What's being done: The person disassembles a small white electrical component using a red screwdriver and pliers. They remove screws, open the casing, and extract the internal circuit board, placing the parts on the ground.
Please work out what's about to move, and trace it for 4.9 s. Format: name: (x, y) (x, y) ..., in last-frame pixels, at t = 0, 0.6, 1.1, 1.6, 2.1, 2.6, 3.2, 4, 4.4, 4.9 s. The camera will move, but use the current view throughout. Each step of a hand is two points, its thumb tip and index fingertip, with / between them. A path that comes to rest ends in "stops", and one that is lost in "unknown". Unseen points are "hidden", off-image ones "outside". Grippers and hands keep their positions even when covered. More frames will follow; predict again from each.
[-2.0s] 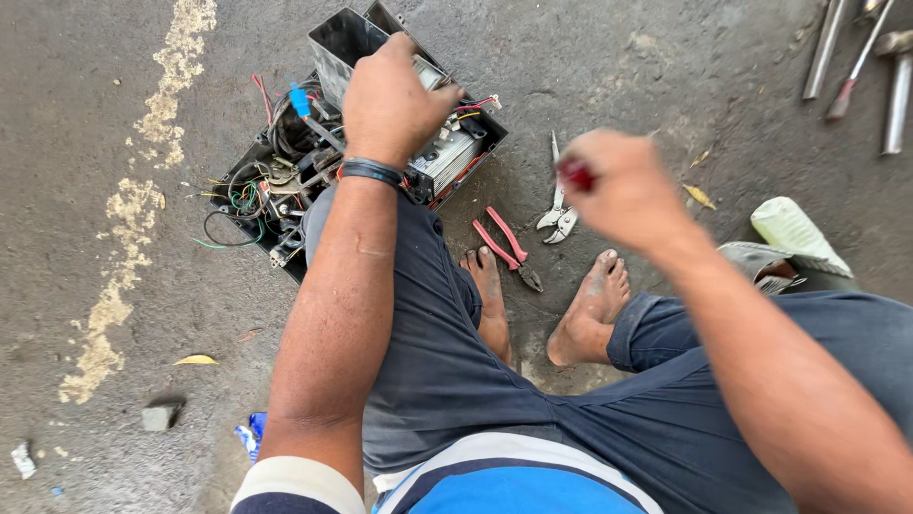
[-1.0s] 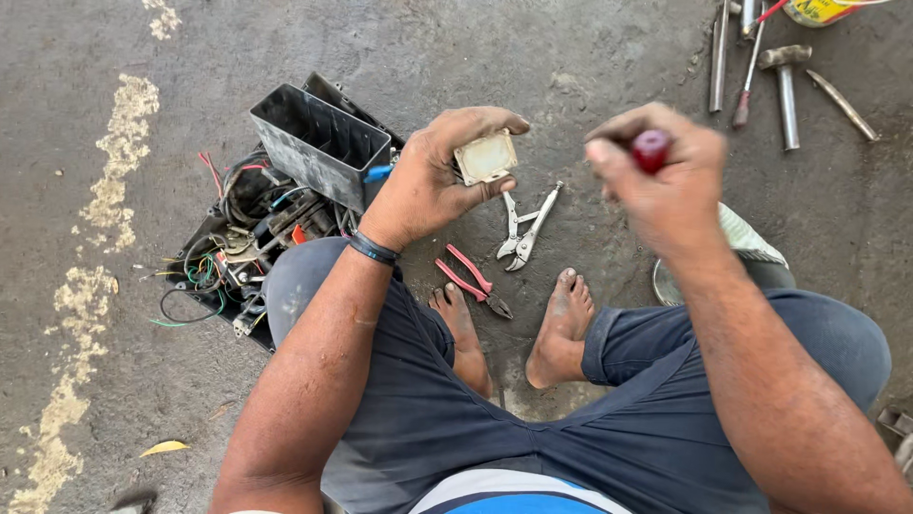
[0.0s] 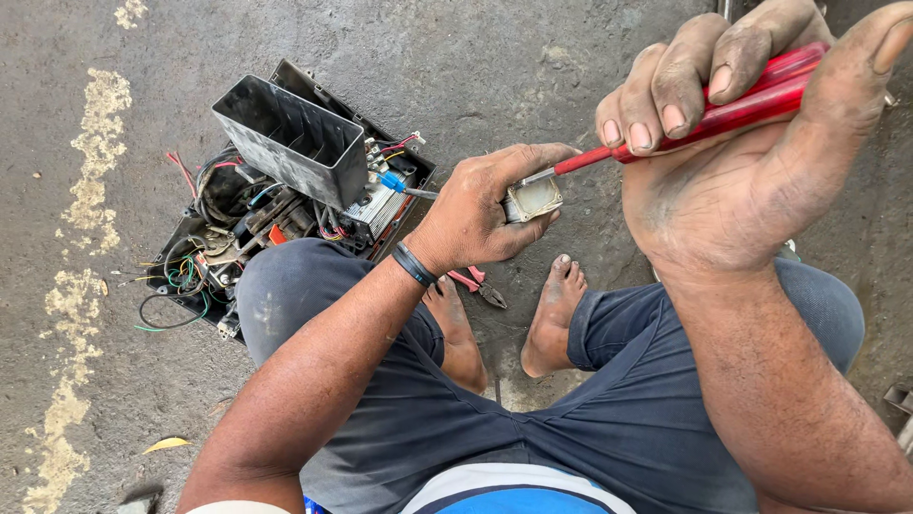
red-handled screwdriver: (685, 131) (651, 125) (652, 102) (670, 113) (656, 104) (659, 114) (662, 109) (646, 141) (630, 139) (629, 153)
small white boxy electrical component with blue-plug cable: (532, 198) (543, 194) (542, 185) (533, 179) (533, 182) (532, 180) (528, 188) (515, 195) (498, 179) (502, 190)
left hand: (550, 218)/(571, 148) (555, 208)/(551, 146) (557, 203)/(552, 151) (547, 188)/(543, 145) (546, 196)/(544, 145) (544, 198)/(543, 154) (536, 197)/(535, 160) (517, 201)/(519, 165) (509, 190)/(509, 144) (504, 196)/(516, 154)
right hand: (902, 102)/(738, 126) (841, 47)/(698, 100) (846, 11)/(721, 115) (873, 5)/(717, 116) outside/(720, 95) (872, 6)/(730, 90) (685, 48)/(704, 65) (674, 116)/(684, 97) (659, 132)/(673, 104) (660, 145)/(642, 128)

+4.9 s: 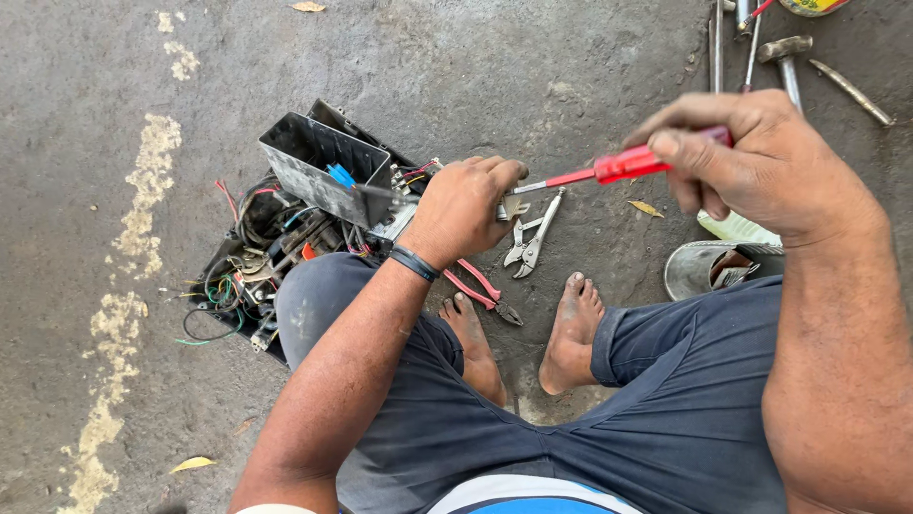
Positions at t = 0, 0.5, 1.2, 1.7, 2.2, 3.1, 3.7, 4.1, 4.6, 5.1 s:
red-handled screwdriver: (625, 166) (592, 210) (575, 220) (582, 218) (584, 218) (584, 208) (597, 206) (613, 178) (622, 172) (690, 165)
small white boxy electrical component with blue-plug cable: (509, 206) (489, 202) hidden hidden hidden hidden hidden (499, 194) (508, 199) (524, 193)
left hand: (511, 211)/(521, 172) (485, 207)/(505, 179) (479, 208)/(510, 194) (481, 200)/(509, 190) (485, 193)/(513, 178) (483, 187)/(508, 173) (480, 179)/(510, 156) (483, 196)/(516, 147) (503, 209)/(542, 165) (540, 208)/(544, 144)
right hand: (653, 157)/(636, 143) (623, 245)/(588, 193) (581, 244)/(564, 210) (577, 240)/(574, 212) (580, 245)/(570, 208) (578, 233)/(581, 208) (622, 180)/(618, 197) (649, 155)/(648, 161) (656, 140)/(659, 154) (687, 117)/(689, 142)

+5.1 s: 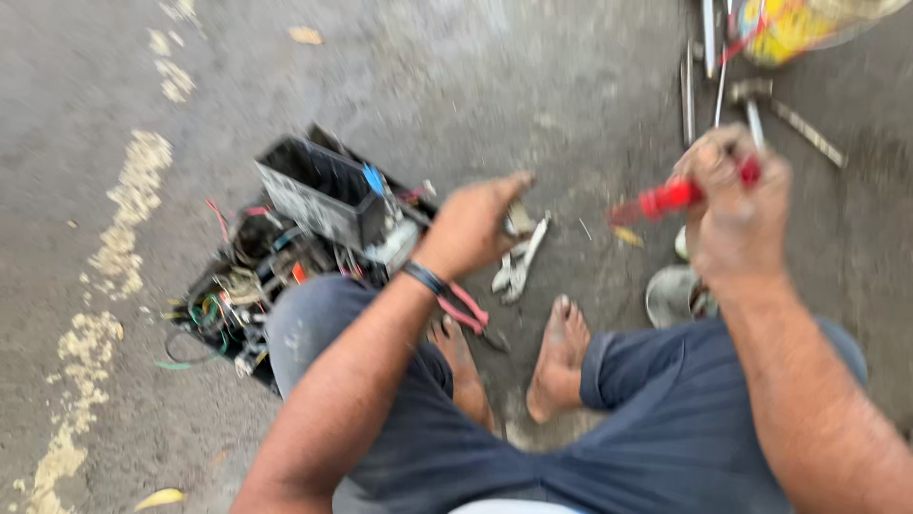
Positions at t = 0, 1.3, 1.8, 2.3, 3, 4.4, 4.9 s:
red-handled screwdriver: (671, 196) (584, 219) (584, 214) (550, 224) (606, 224) (609, 181) (594, 178)
small white boxy electrical component with blue-plug cable: (516, 218) (538, 228) (540, 227) (370, 113) (475, 180) (511, 195) (487, 181)
left hand: (531, 233)/(535, 173) (544, 235)/(547, 166) (543, 233)/(546, 161) (411, 102)/(391, 90) (499, 193)/(491, 148) (545, 206)/(513, 176) (528, 176)/(493, 162)
right hand: (667, 153)/(670, 176) (547, 218)/(548, 210) (551, 214)/(554, 207) (525, 223)/(528, 216) (631, 134)/(622, 155) (725, 147)/(640, 181) (764, 79)/(647, 173)

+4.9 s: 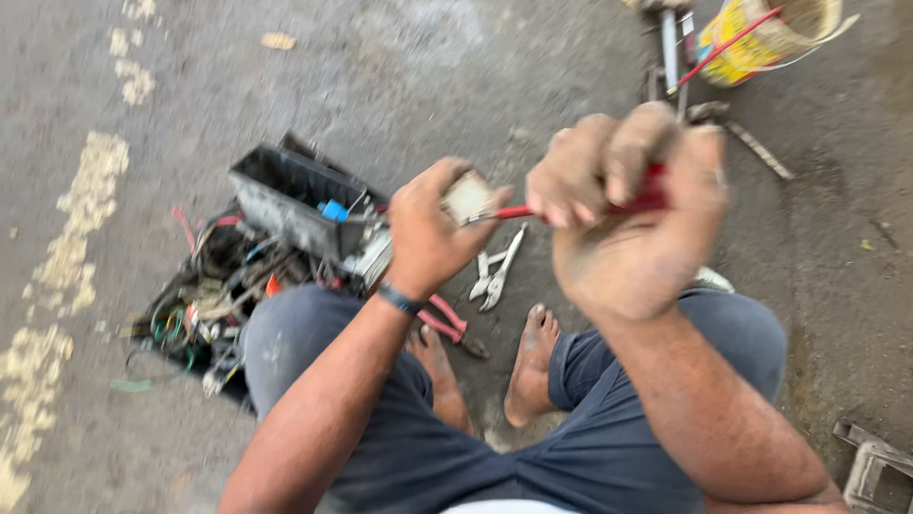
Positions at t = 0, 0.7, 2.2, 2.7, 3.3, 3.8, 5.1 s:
red-handled screwdriver: (578, 204) (562, 206) (595, 178) (592, 190) (573, 201) (570, 200) (575, 192)
left hand: (507, 195)/(473, 179) (516, 214)/(483, 189) (514, 210)/(479, 184) (501, 217)/(467, 189) (486, 207)/(451, 180) stops
right hand: (735, 125)/(626, 201) (669, 151)/(601, 214) (739, 106)/(633, 164) (624, 158)/(630, 177) (593, 194)/(602, 178) (595, 195)/(600, 166) (611, 170)/(618, 164)

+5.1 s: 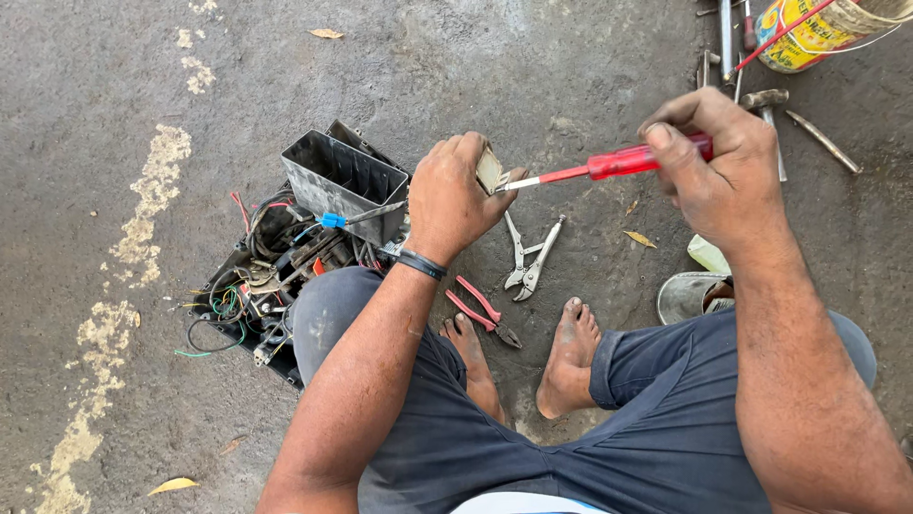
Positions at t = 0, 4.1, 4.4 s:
red-handled screwdriver: (613, 164) (457, 236) (625, 175)
small white boxy electrical component with blue-plug cable: (489, 171) (467, 141) (488, 153)
left hand: (523, 180)/(482, 161) (507, 132)/(473, 125) (521, 161)/(503, 138)
right hand: (651, 139)/(660, 135) (458, 234)/(461, 222) (611, 123)/(613, 146)

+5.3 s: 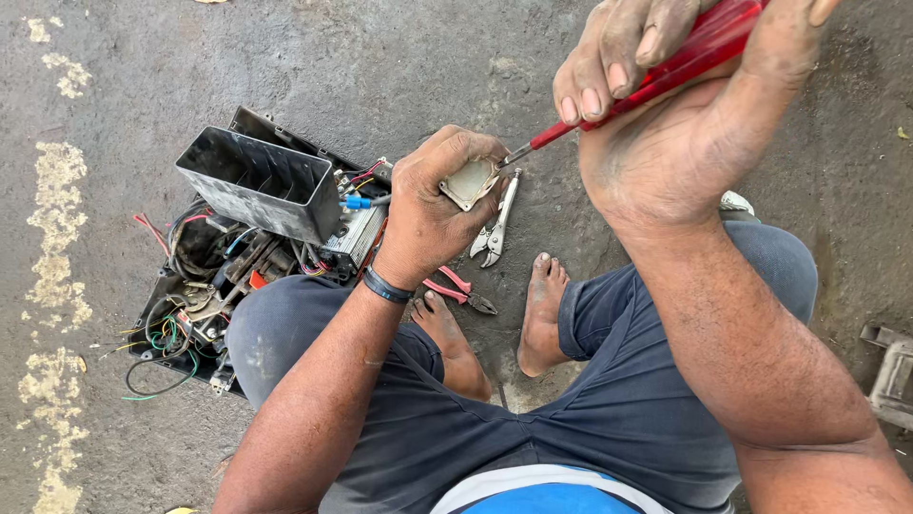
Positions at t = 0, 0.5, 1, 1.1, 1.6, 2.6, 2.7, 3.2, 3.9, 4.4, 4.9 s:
red-handled screwdriver: (642, 83) (652, 93) (608, 104) (591, 108) (612, 101) (575, 92) (600, 110) (602, 118) (614, 108) (618, 81) (587, 100)
small white boxy electrical component with blue-plug cable: (469, 181) (460, 186) (460, 197) (464, 194) (477, 196) (481, 193) (468, 184) (477, 190) (486, 192) (474, 179) (441, 159)
left hand: (506, 182)/(500, 152) (497, 184)/(490, 161) (488, 188)/(484, 167) (490, 189)/(485, 169) (492, 188)/(486, 167) (500, 192)/(496, 170) (498, 184)/(492, 165) (503, 188)/(498, 163) (513, 190)/(505, 166) (492, 183)/(491, 151) (458, 166)/(453, 115)
right hand: (825, 58)/(656, 105) (842, 23)/(650, 105) outside/(627, 110) outside/(634, 111) outside/(633, 81) outside/(623, 53) outside/(643, 75) (704, 14)/(655, 94) outside/(673, 79) outside/(676, 44) (616, 88)/(636, 58)

